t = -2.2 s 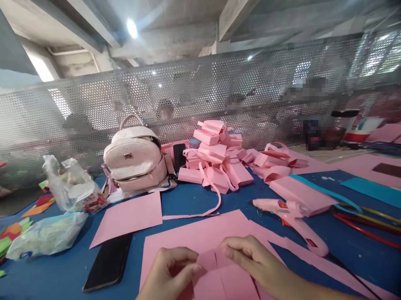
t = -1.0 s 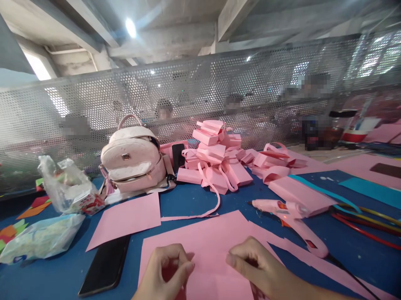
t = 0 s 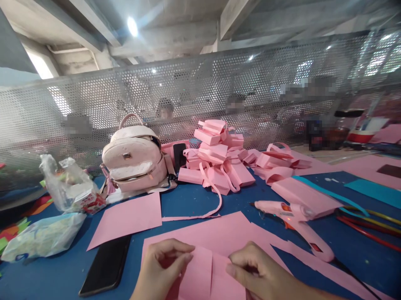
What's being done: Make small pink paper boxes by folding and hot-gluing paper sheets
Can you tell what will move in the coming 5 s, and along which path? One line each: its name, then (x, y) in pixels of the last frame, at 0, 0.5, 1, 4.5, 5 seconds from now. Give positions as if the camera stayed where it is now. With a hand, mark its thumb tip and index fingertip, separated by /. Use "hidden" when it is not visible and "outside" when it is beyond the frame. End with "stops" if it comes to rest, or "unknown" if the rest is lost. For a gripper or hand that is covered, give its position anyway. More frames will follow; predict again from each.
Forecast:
folded pink paper box: (210, 275) (210, 275) (209, 278) (213, 284) (215, 285)
right hand: (215, 265)/(253, 293) (215, 265)/(253, 291) (218, 277)/(256, 292) (234, 272)/(260, 290) (233, 272)/(262, 294)

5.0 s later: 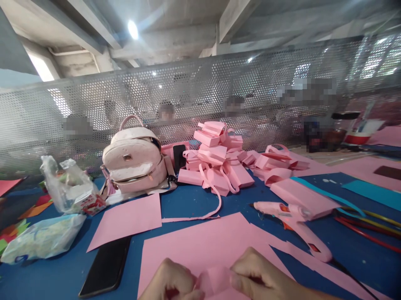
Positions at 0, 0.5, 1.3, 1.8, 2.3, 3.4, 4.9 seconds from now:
folded pink paper box: (214, 284) (214, 279) (218, 278) stops
right hand: (232, 270)/(261, 293) (228, 258)/(252, 294) (231, 252)/(250, 287) (233, 252)/(251, 285) (231, 253)/(251, 288) (229, 257)/(250, 289) (230, 253)/(248, 283)

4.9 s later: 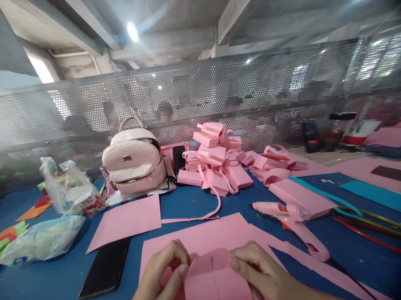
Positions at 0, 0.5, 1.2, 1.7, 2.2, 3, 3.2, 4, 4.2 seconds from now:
folded pink paper box: (214, 276) (212, 281) (212, 281) (208, 283) (218, 293) (218, 290) (216, 295) outside outside
left hand: (185, 261)/(184, 274) (196, 280)/(204, 279) (203, 267)/(185, 291) (195, 259)/(204, 266) (196, 285)/(208, 284) (194, 270)/(200, 279) unknown
right hand: (228, 253)/(247, 283) (220, 270)/(242, 287) (225, 258)/(243, 295) (217, 253)/(225, 267) (225, 272)/(221, 279) (231, 286)/(211, 287) (230, 281)/(222, 287) (238, 291)/(245, 293) (228, 283)/(232, 281)

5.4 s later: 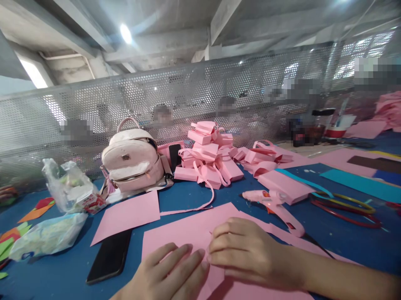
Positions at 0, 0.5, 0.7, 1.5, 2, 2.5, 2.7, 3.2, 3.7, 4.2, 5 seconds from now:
folded pink paper box: (210, 275) (211, 266) (211, 265) (209, 260) (197, 264) (197, 267) (195, 268) (196, 268) (194, 269) (196, 271) (199, 269)
narrow pink paper strip: (185, 211) (185, 211) (185, 211) (185, 211) (185, 211) (187, 211) (187, 212) (185, 219) (189, 224) (192, 225) hidden
left hand: (198, 281)/(208, 267) (200, 291)/(211, 273) (198, 292)/(211, 273) outside/(215, 273) (167, 218)/(176, 204) (163, 220)/(173, 214) (163, 218)/(172, 214) (170, 219)/(174, 218) (169, 250)/(172, 248) (173, 230)/(178, 236) outside/(205, 242)
right hand: (222, 273)/(209, 262) (217, 268)/(205, 248) (217, 264)/(203, 243) (221, 282)/(202, 243) (225, 265)/(205, 242) (227, 265)/(203, 244) (224, 265)/(201, 245) (222, 264)/(200, 247) (220, 269)/(199, 250) (220, 264)/(198, 235) (215, 238)/(209, 234)

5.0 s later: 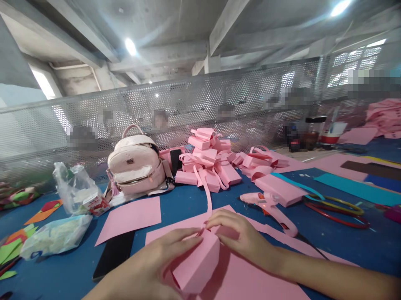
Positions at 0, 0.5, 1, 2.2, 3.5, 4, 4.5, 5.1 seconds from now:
folded pink paper box: (197, 262) (195, 248) (197, 260) (212, 273) (211, 267) (204, 271) (207, 274) (207, 275)
left hand: outside/(203, 237) (180, 238)/(182, 241) (185, 231)/(176, 249) (192, 270)/(201, 238) (193, 250)/(194, 247) (194, 246)/(189, 240) (206, 294)/(199, 241) (214, 285)/(202, 243)
right hand: (212, 233)/(207, 231) (213, 225)/(211, 226) (219, 237)/(213, 237) (210, 263)/(191, 247) (217, 254)/(209, 256) (209, 273)/(206, 265) (223, 293)/(199, 269) outside/(228, 286)

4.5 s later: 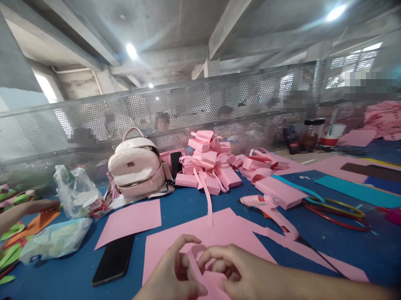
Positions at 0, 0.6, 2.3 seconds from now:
folded pink paper box: (207, 278) (208, 280) (218, 278)
left hand: (207, 299)/(200, 244) (215, 290)/(203, 247) unknown
right hand: (224, 298)/(199, 273) outside/(229, 291) (213, 254)/(213, 261)

